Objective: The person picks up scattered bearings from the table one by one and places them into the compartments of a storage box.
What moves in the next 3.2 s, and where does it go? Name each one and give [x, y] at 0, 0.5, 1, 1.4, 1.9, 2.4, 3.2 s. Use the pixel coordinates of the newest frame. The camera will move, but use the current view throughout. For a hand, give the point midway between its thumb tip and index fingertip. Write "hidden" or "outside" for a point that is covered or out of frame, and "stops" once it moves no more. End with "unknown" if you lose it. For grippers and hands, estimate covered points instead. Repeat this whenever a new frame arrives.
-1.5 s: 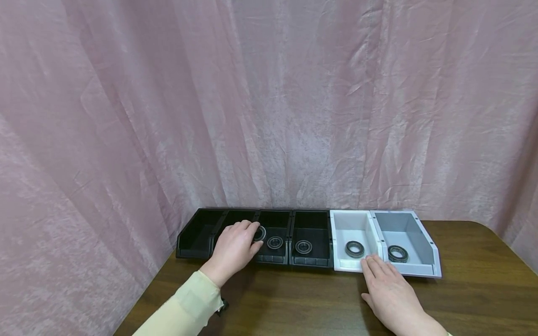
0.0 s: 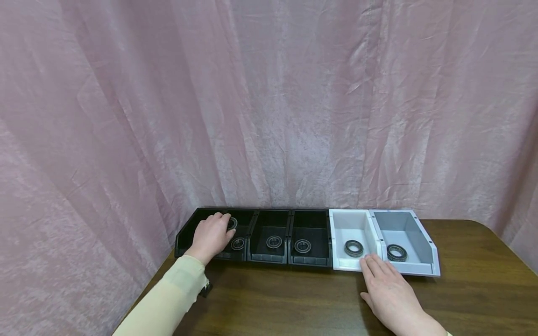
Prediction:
black and steel ball bearing: [230, 224] [218, 224] [209, 225] [207, 224] [205, 228] [204, 237] [204, 239]
left hand: [229, 223] [216, 222] [208, 223] [206, 223] [204, 226] [203, 237] [202, 238]

